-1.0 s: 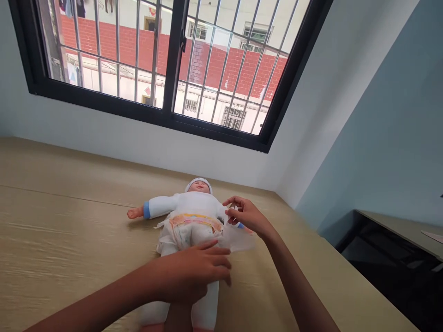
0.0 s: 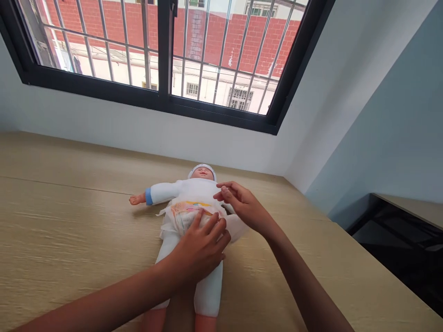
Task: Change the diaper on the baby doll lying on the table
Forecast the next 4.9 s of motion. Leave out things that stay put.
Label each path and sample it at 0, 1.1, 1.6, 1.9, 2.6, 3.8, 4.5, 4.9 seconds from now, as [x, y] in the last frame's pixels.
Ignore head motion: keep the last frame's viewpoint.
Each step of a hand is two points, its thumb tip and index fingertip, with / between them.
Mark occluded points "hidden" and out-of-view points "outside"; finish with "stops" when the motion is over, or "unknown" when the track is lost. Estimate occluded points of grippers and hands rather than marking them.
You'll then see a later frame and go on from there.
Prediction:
white diaper with orange print: [192, 217] [195, 215] [193, 223] [190, 222] [185, 221] [187, 223] [183, 226] [192, 227]
left hand: [223, 253]/[225, 235] [216, 251]/[218, 225] [169, 216]/[168, 211] [178, 224]/[180, 218] [170, 209]/[167, 215] [155, 209]/[155, 210] [178, 204]/[175, 206] [194, 214]/[192, 209]
right hand: [217, 190]/[214, 190] [225, 215]/[227, 212] [206, 220]/[204, 218] [207, 222]/[204, 218] [192, 222]/[189, 217] [170, 215]/[173, 206] [176, 221]/[177, 209] [196, 220]/[198, 211]

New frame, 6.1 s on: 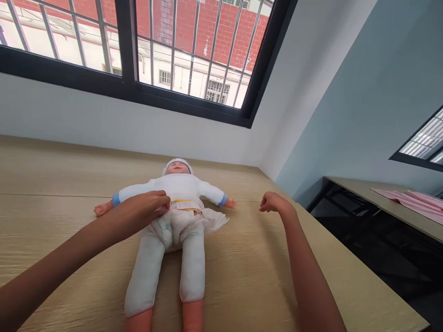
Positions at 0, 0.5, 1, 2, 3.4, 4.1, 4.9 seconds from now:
thin pale thread: hidden hidden hidden hidden hidden [186, 228] [178, 204]
left hand: [169, 214]/[165, 213] [166, 206]/[163, 206] [166, 204]/[162, 205] [182, 212]/[180, 217] [172, 215]/[164, 222] [186, 225]/[181, 239] [148, 182]/[144, 188]
right hand: [256, 208]/[258, 207] [251, 214]/[253, 211] [252, 211]/[254, 208] [234, 199]/[238, 203] [234, 229]/[222, 228] [187, 228]/[184, 236] [212, 228]/[214, 235]

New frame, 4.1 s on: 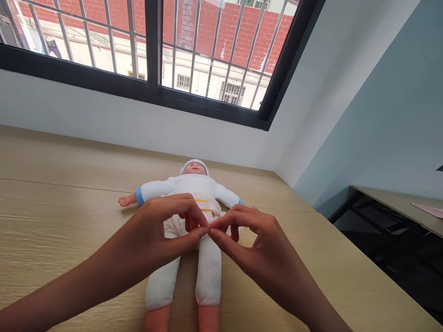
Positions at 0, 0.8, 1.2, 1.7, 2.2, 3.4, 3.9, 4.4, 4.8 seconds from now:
thin pale thread: [209, 230] [202, 204] [201, 199] [210, 220] [222, 244] [221, 252] [215, 260] stops
left hand: [209, 227]/[205, 241] [174, 181]/[170, 186] [159, 169]/[156, 174] [182, 206]/[173, 214] [224, 250]/[222, 254] [220, 250]/[209, 263] [205, 247]/[198, 259] [221, 258]/[211, 270] [224, 255]/[207, 266]
right hand: [210, 231]/[207, 238] [236, 233]/[239, 241] [247, 233]/[249, 241] [240, 233]/[237, 239] [225, 247]/[231, 260] [231, 252]/[237, 265] [250, 250]/[252, 267] [236, 251]/[226, 249] [227, 263]/[225, 265]

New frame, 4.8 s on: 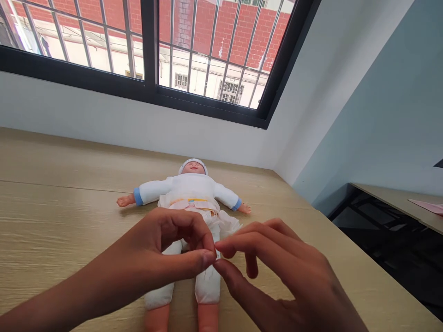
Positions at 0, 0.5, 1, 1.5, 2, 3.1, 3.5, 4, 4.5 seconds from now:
thin pale thread: [215, 258] [216, 256] [213, 251] [193, 239] [161, 203] [233, 268] [226, 264] [223, 257] [216, 267]
left hand: [221, 253]/[205, 264] [218, 252]/[205, 266] [209, 246]/[188, 264] [200, 242]/[170, 252] [155, 196]/[130, 213] [239, 271]/[222, 283] [226, 259]/[209, 280] [221, 261]/[206, 286] [206, 267]/[196, 290]
right hand: [224, 261]/[223, 263] [222, 249]/[220, 255] [254, 247]/[251, 263] [260, 243]/[258, 259] [267, 234]/[267, 248] [248, 248]/[248, 265] [239, 257]/[235, 262] [237, 257]/[231, 271] [257, 261]/[249, 277]

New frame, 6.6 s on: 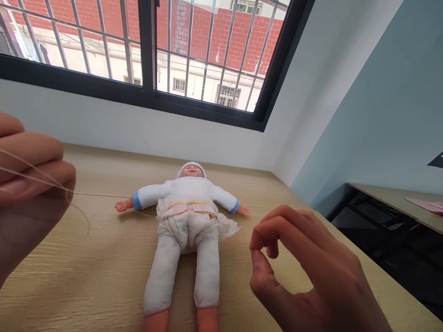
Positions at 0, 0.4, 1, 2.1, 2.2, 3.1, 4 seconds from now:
thin pale thread: [75, 196] [208, 244] [221, 266] [187, 226] [197, 234] [211, 250] [208, 249]
right hand: [267, 250]/[261, 261] [256, 253]/[251, 267] [240, 257]/[231, 277] [264, 240]/[258, 256] [258, 242]/[253, 257] [222, 250]/[218, 258] [229, 250]/[221, 246]

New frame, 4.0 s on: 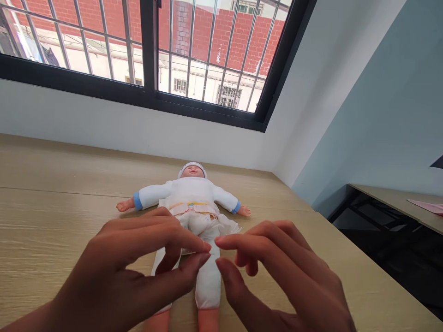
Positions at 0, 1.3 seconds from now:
left hand: [202, 242]/[202, 267] [180, 247]/[173, 259]
right hand: [230, 252]/[222, 249] [252, 251]/[248, 268]

